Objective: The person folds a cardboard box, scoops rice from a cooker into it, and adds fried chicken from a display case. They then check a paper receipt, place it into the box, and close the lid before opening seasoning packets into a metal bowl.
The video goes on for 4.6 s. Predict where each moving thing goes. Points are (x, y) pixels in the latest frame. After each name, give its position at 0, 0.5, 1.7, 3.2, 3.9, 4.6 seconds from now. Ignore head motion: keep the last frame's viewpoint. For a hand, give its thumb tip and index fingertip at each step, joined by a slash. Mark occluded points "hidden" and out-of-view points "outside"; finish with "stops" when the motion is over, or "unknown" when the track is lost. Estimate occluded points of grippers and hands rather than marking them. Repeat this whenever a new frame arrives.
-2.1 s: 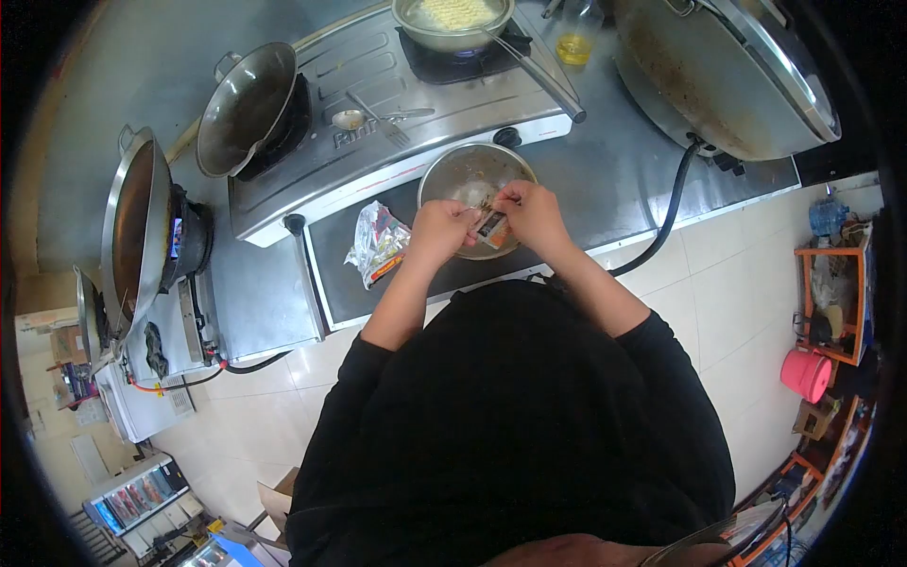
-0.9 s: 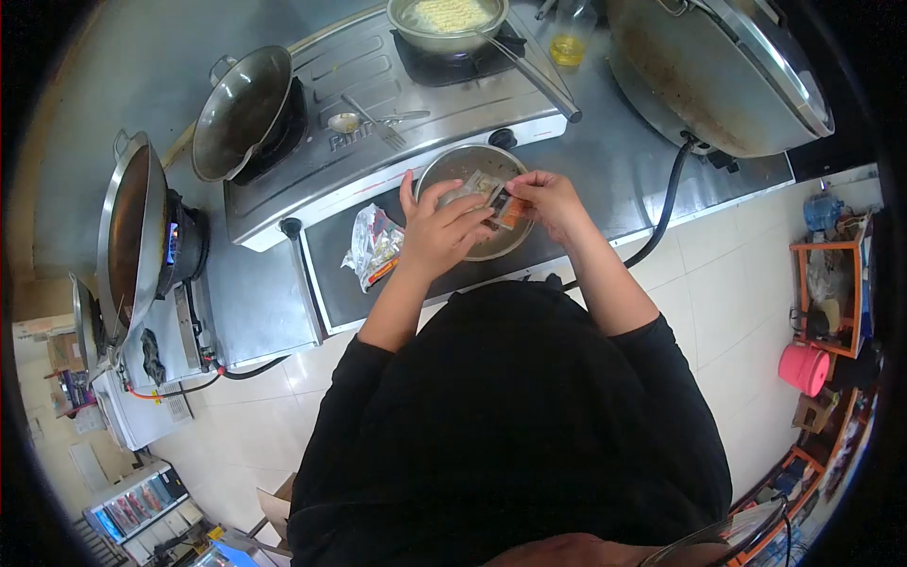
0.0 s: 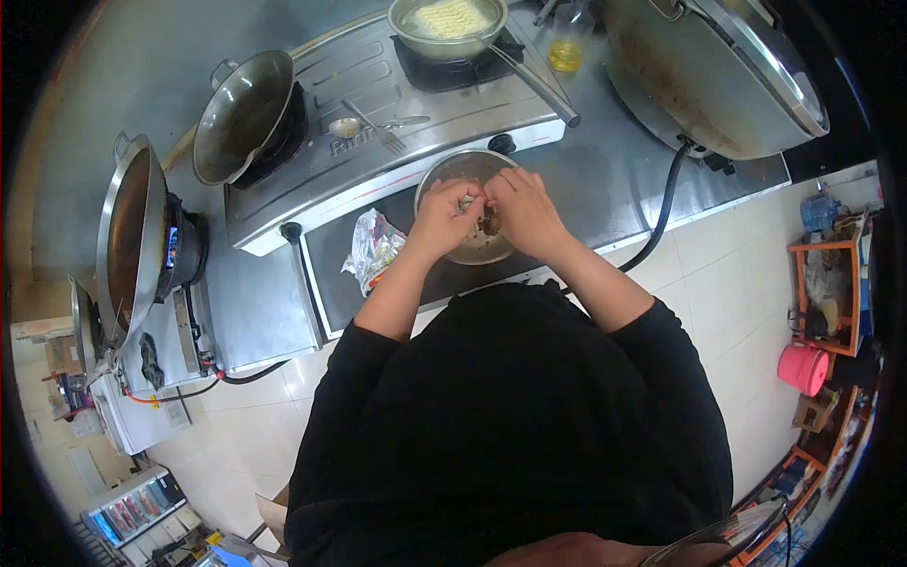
left hand: (481, 202)/(481, 199) (471, 191)/(472, 191) (479, 201)/(480, 208) (456, 196)/(448, 191) (484, 205)/(483, 202) (478, 193)/(477, 193)
right hand: (500, 204)/(493, 196) (506, 195)/(499, 193) (516, 217)/(496, 204) (509, 196)/(508, 189) (504, 200)/(501, 193) (491, 202)/(488, 179)

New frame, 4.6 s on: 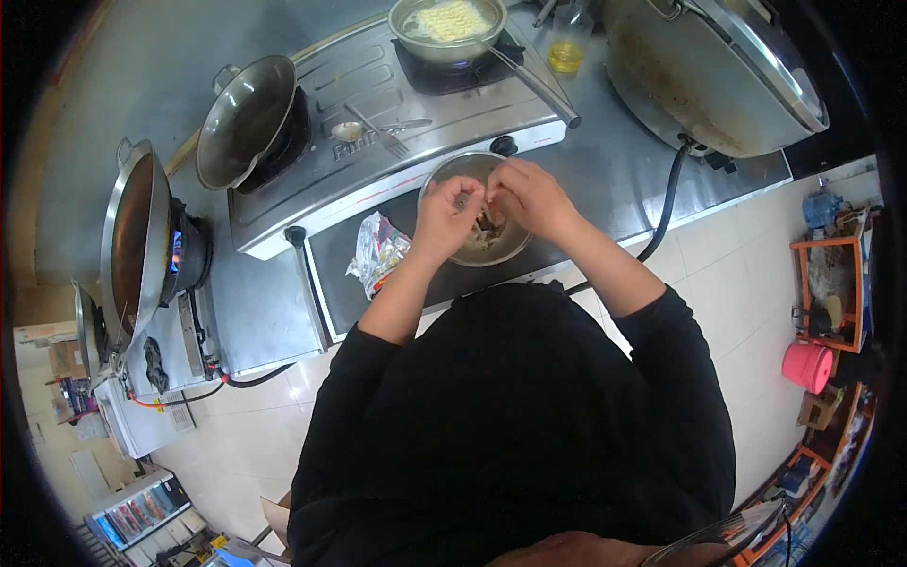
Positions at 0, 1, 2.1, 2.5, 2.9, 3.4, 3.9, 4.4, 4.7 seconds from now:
clear sauce and oil sachet: (485, 211) (494, 219) (481, 213) (474, 199) (503, 201) (472, 206) (473, 194) (471, 187) (454, 190)
left hand: (480, 195)/(479, 195) (483, 205)/(484, 197) (462, 198)/(466, 196) (459, 188)/(461, 187) (482, 195)/(487, 191) (458, 212)/(439, 195) (461, 212)/(453, 209) (458, 212)/(449, 208) (442, 215)/(433, 212)
right hand: (494, 204)/(491, 181) (503, 198)/(501, 194) (516, 195)/(520, 194) (563, 193)/(564, 193) (517, 184)/(512, 195) (500, 194)/(498, 186) (491, 208)/(503, 203) (507, 197)/(512, 186) (564, 204)/(562, 192)

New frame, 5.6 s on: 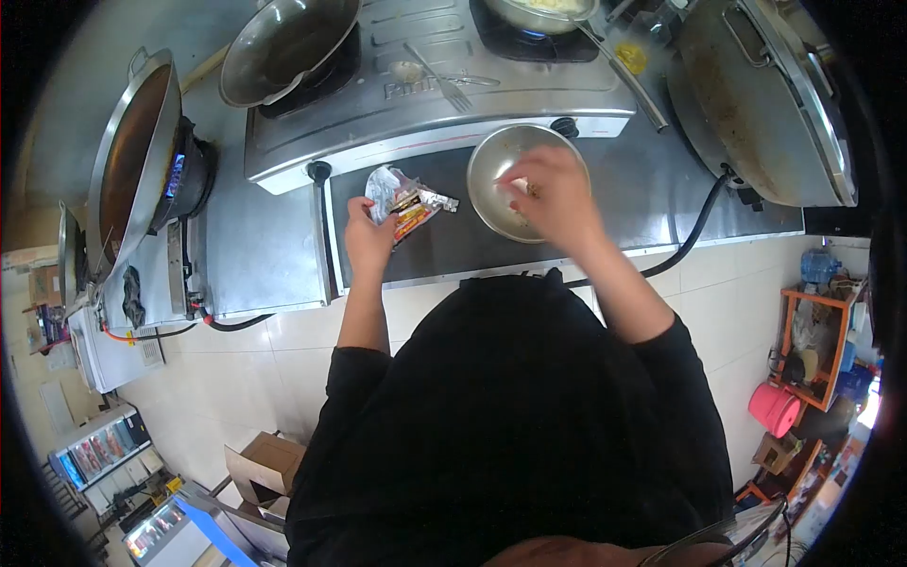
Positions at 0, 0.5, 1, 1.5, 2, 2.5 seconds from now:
clear sauce and oil sachet: (412, 203) (393, 205) (423, 274) (534, 496) hidden hidden
crumpled instant noodle wrapper: (402, 204) (382, 214) (424, 301) (532, 499) (597, 554) (520, 540)
left hand: (393, 216)/(369, 200) (389, 225)/(355, 211) (434, 315)/(380, 327) (546, 495)/(521, 516) (610, 551)/(600, 564) outside
right hand: (515, 185)/(516, 181) (418, 215)/(409, 210) (464, 300)/(454, 252) (540, 491)/(521, 486) (594, 546)/(591, 544) (520, 543)/(516, 533)

